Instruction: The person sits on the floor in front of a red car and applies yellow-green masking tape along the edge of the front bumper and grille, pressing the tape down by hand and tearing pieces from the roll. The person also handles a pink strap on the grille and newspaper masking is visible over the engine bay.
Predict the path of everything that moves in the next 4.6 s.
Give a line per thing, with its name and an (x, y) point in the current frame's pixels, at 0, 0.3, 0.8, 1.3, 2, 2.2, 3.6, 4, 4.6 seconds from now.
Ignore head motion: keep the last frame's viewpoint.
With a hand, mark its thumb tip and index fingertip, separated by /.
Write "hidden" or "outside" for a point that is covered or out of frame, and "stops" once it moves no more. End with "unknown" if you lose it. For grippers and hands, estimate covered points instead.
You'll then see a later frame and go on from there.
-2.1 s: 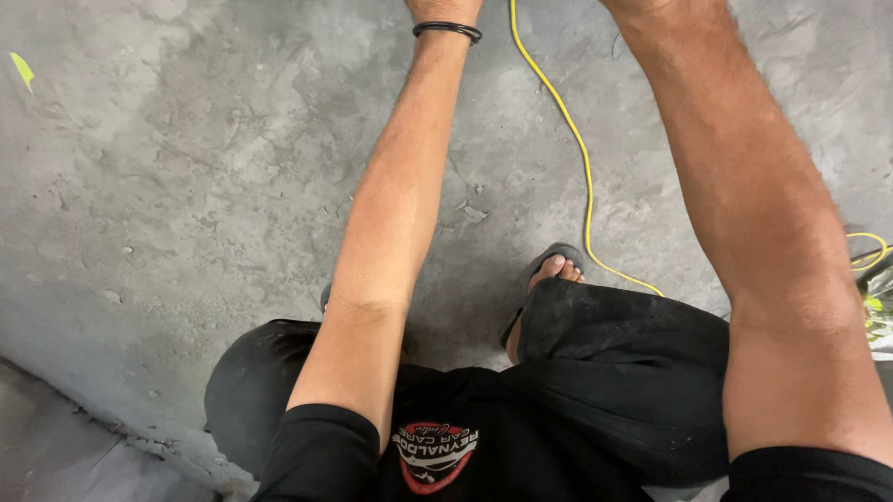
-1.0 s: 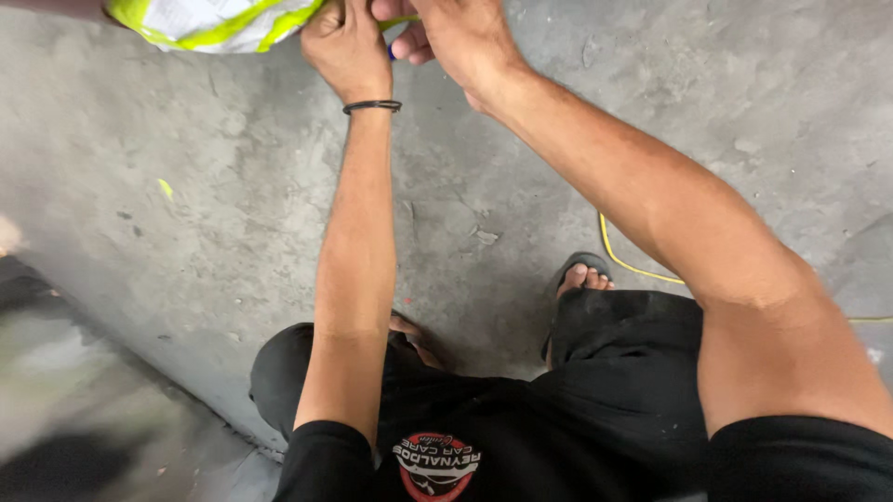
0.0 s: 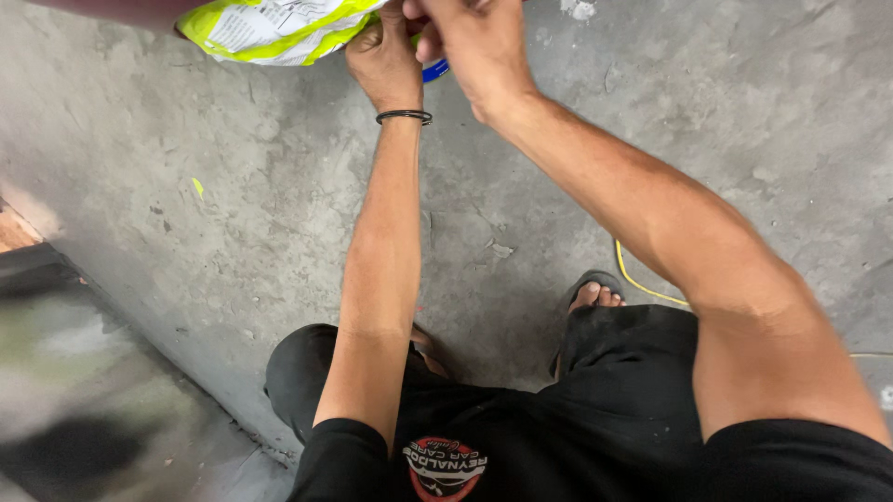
yellow-green masking tape roll: (427, 57) (431, 54) (424, 59) (432, 50) (439, 39) (431, 90) (380, 157) (379, 151) (448, 135)
left hand: outside/(414, 32) outside/(418, 32) outside/(409, 19) outside/(416, 10) outside/(419, 2) (379, 27)/(415, 70) (351, 145)/(371, 132) (379, 158)/(371, 128) (474, 143)/(451, 100)
right hand: outside (446, 9)/(444, 9) outside outside outside outside outside/(406, 9) (395, 2)/outside (457, 141)/(455, 105)

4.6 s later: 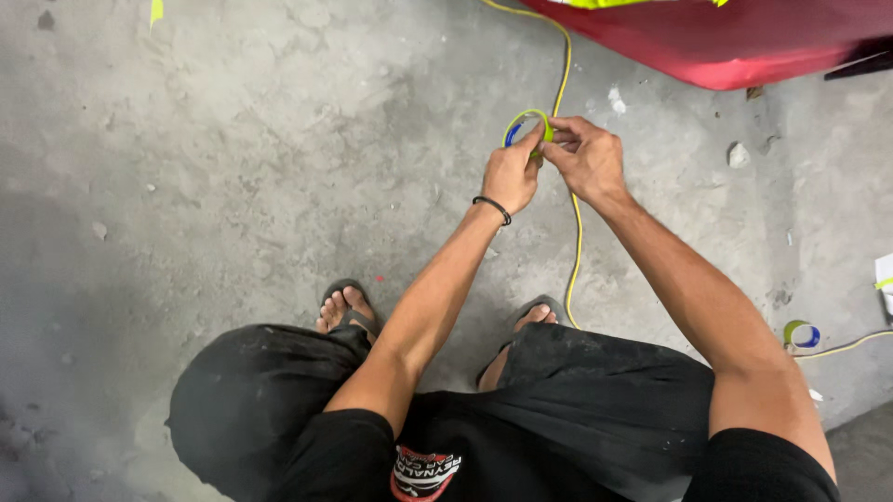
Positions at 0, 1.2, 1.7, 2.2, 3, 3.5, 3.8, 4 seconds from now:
yellow-green masking tape roll: (529, 135) (532, 152) (566, 141) (576, 132) (547, 128) (561, 139) (563, 137) (562, 155)
right hand: (542, 143)/(551, 117) (554, 150)/(558, 135) (598, 143)/(603, 128) (609, 129)/(614, 119) (573, 124)/(575, 111) (579, 133)/(581, 122) (584, 121)/(582, 123) (589, 137)/(582, 145)

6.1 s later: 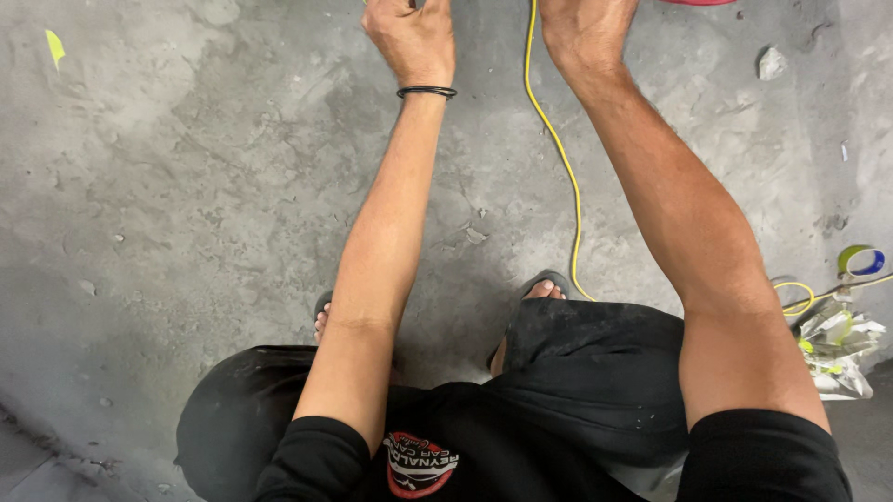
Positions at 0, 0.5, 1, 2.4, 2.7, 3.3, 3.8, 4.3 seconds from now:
yellow-green masking tape roll: hidden hidden outside hidden (460, 15) outside outside (385, 57)
left hand: outside/(406, 10) outside/(409, 9) outside unknown

